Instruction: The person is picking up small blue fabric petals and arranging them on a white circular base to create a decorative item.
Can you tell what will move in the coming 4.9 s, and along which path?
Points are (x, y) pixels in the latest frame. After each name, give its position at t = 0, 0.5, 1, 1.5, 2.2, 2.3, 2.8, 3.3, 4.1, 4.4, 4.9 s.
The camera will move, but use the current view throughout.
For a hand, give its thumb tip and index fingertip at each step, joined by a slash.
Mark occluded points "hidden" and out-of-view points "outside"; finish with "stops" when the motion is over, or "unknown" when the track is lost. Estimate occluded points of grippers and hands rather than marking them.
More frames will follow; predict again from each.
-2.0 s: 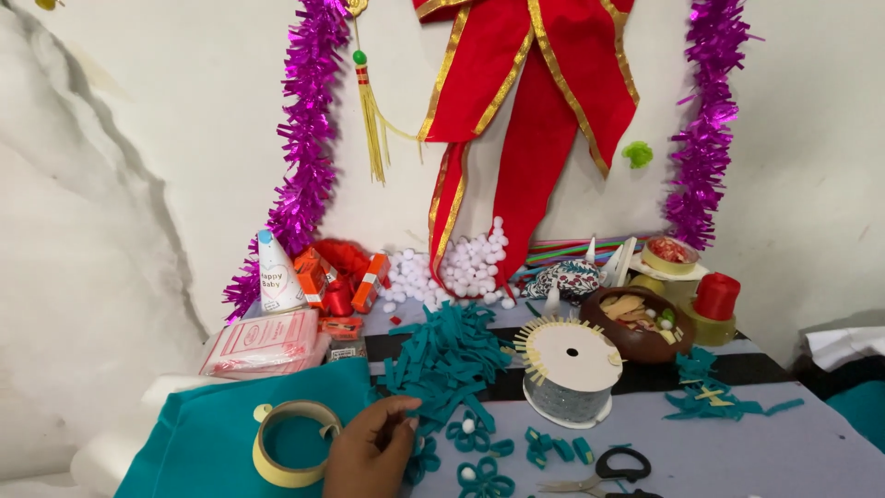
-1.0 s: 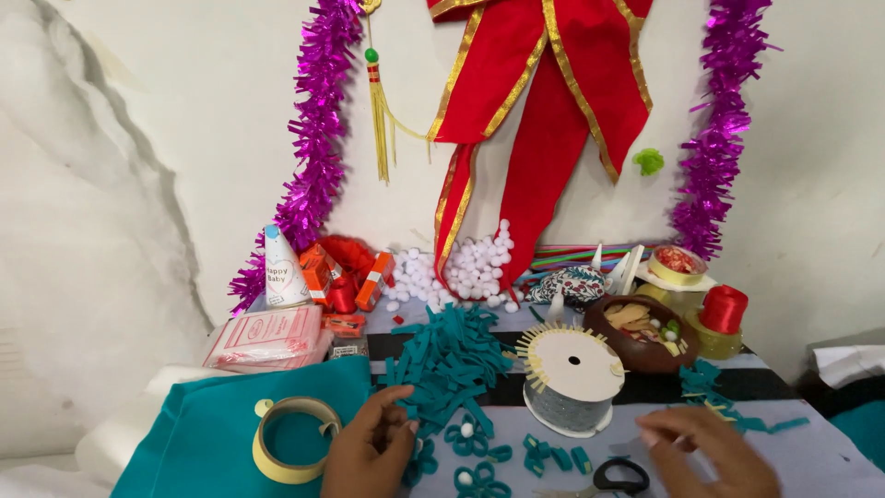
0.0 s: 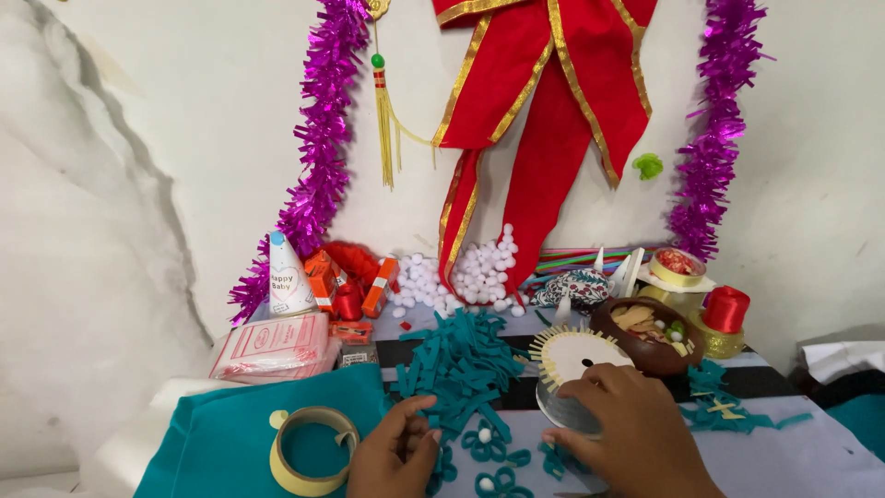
small cream tape piece: hidden hidden hidden (561, 422) (530, 438) hidden hidden hidden hidden hidden hidden
left hand: (434, 434)/(434, 402) (439, 436)/(438, 404) (440, 435)/(441, 402) (443, 433)/(446, 399) (484, 453)/(468, 403) (484, 456)/(467, 403) (491, 469)/(495, 442) (492, 481)/(504, 471) (497, 483)/(507, 471) (497, 482)/(498, 448) (488, 497)/(500, 451)
right hand: (550, 428)/(560, 393) (574, 405)/(571, 388) (572, 394)/(569, 383) (564, 423)/(557, 418) (531, 447)/(530, 436) (530, 448)/(526, 437) (531, 463)/(521, 439) (526, 464)/(520, 435) outside/(505, 455) (508, 472)/(503, 470) (510, 477)/(510, 488)

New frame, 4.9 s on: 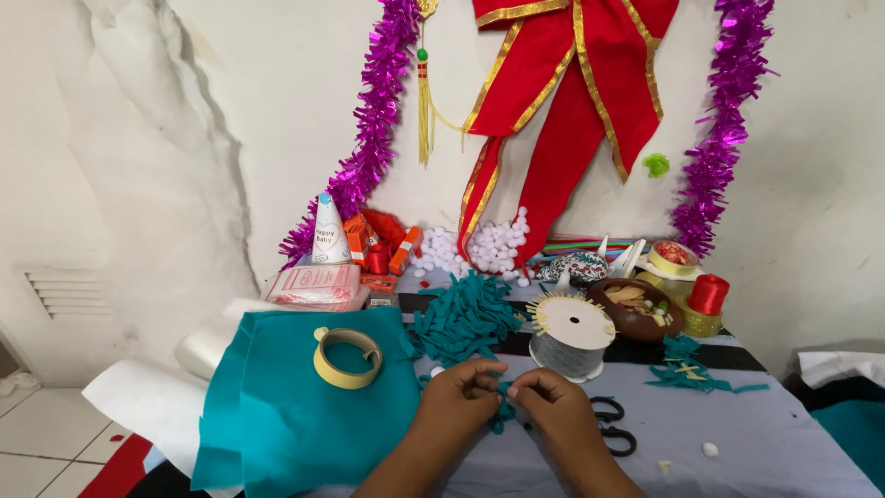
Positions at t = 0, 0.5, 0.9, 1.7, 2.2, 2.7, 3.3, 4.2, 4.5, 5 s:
left hand: (494, 397)/(507, 368) (494, 384)/(497, 360) (491, 391)/(501, 363) (496, 395)/(504, 358) (503, 394)/(511, 366) (510, 394)/(508, 367) (511, 397)/(513, 387) (511, 400)/(512, 378) (506, 399)/(508, 374) (502, 402)/(498, 354)
right hand: (513, 389)/(512, 397) (511, 392)/(511, 404) (509, 390)/(514, 404) (510, 387)/(517, 402) (533, 387)/(532, 375) (523, 397)/(519, 375) (520, 399)/(521, 371) (515, 398)/(521, 369) (524, 395)/(524, 370) (519, 406)/(511, 366)

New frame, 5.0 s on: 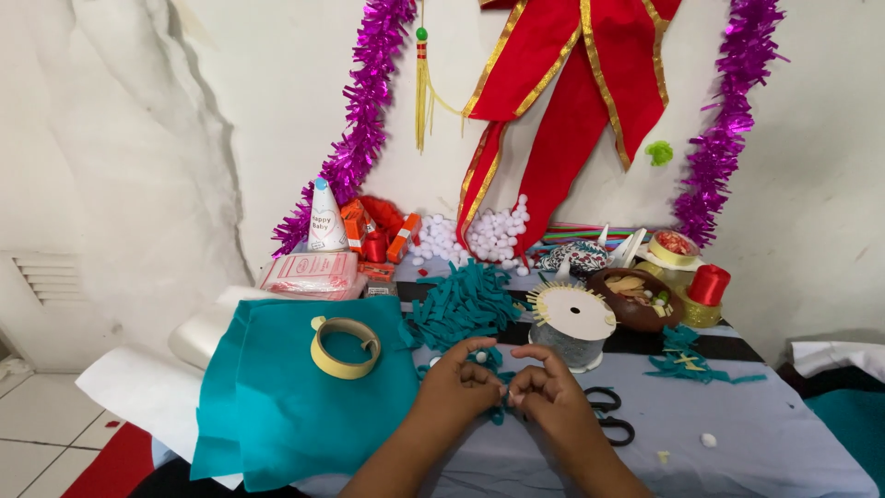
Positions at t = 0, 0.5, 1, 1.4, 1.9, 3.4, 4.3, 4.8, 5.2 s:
small teal felt strip: (505, 393) (508, 380) (495, 359) (494, 356) (497, 358) (501, 339) (506, 361) (503, 355) (502, 355)
small cream tape piece: hidden hidden (498, 363) (499, 361) (498, 362) (499, 342) (515, 365) (511, 341) (507, 340)
left hand: (500, 390)/(497, 342) (503, 383)/(499, 347) (494, 364)/(488, 351) (491, 358)/(484, 348) (495, 360)/(490, 354) (501, 339)/(488, 318) (505, 352)/(506, 342) (497, 346)/(495, 337) (495, 346)/(492, 338)
right hand: (518, 394)/(510, 353) (527, 379)/(530, 346) (526, 395)/(524, 335) (524, 395)/(521, 332) (522, 398)/(517, 335) (527, 379)/(518, 321) (532, 364)/(531, 335) (527, 374)/(536, 327) (521, 377)/(535, 326)

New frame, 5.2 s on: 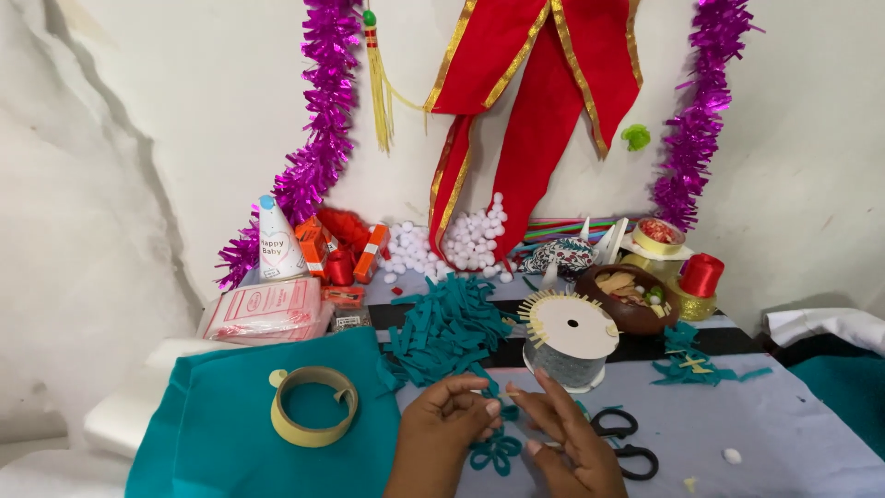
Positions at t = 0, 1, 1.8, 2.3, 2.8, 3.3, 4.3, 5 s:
small teal felt strip: (503, 408) (505, 411) (506, 404) (510, 407) (514, 403) (518, 402) (524, 405) (531, 408)
left hand: (495, 400)/(489, 386) (496, 399)/(489, 380) (502, 398)/(507, 393) (505, 402)/(505, 393) (511, 405)/(510, 391) (515, 401)/(498, 388) (521, 404)/(508, 386) (526, 408)/(508, 372)
right hand: (530, 437)/(538, 370) (537, 427)/(543, 366) (537, 431)/(536, 367) (540, 417)/(551, 365) (529, 386)/(557, 355) (536, 389)/(557, 367) (530, 398)/(530, 394) (537, 409)/(531, 406)

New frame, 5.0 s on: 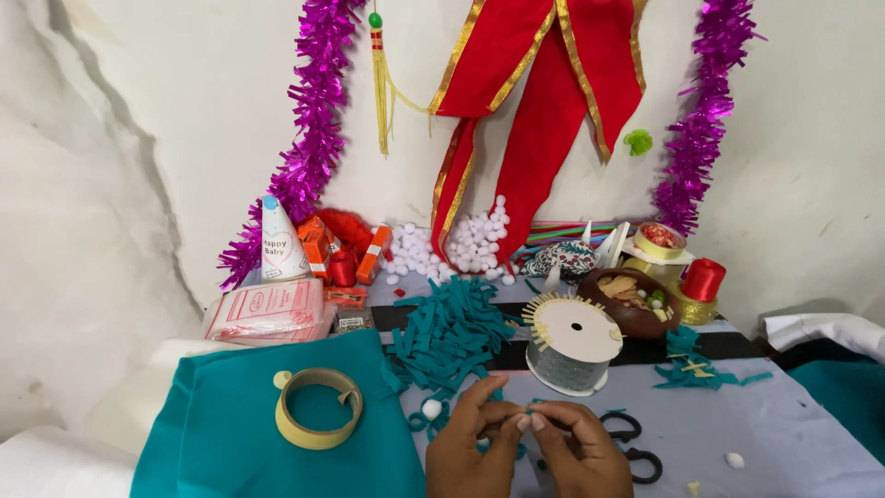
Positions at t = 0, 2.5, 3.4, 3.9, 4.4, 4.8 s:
small teal felt strip: hidden hidden hidden hidden (485, 394) (519, 452)
left hand: (523, 411)/(505, 376) (422, 396)/(430, 365) (442, 328)/(439, 313) (411, 301)/(413, 311) (487, 403)/(488, 387) (513, 452)/(516, 414)

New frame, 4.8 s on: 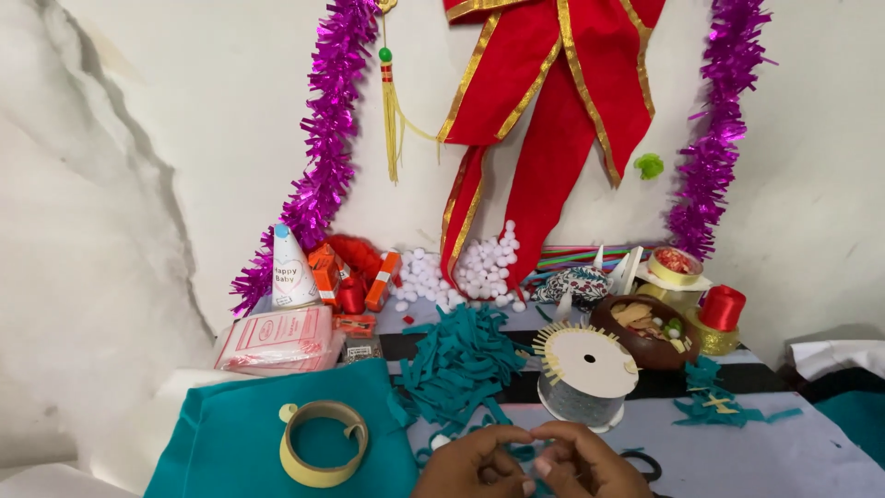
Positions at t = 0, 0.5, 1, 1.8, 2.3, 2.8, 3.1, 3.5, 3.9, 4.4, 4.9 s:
small teal felt strip: (535, 477) (537, 481) (550, 481) (549, 475) (549, 473) (524, 458) (532, 467) (532, 467) (531, 466) (525, 458) (518, 450)
left hand: (530, 477)/(532, 439) (527, 472)/(541, 437) (539, 473)/(546, 428) (538, 470)/(533, 413) (542, 471)/(537, 414) (518, 461)/(512, 415) (521, 475)/(519, 425) (531, 467)/(525, 424) (531, 462)/(524, 423) (521, 454)/(518, 420) (512, 444)/(507, 408)
right hand: (539, 451)/(528, 433) (547, 470)/(544, 438) (557, 466)/(559, 416) (564, 466)/(574, 418) (563, 468)/(573, 423) (637, 340)/(634, 338) (625, 336)/(628, 345) (622, 338)/(624, 349) (632, 339)/(631, 346) (623, 346)/(626, 353) (612, 363)/(615, 365)

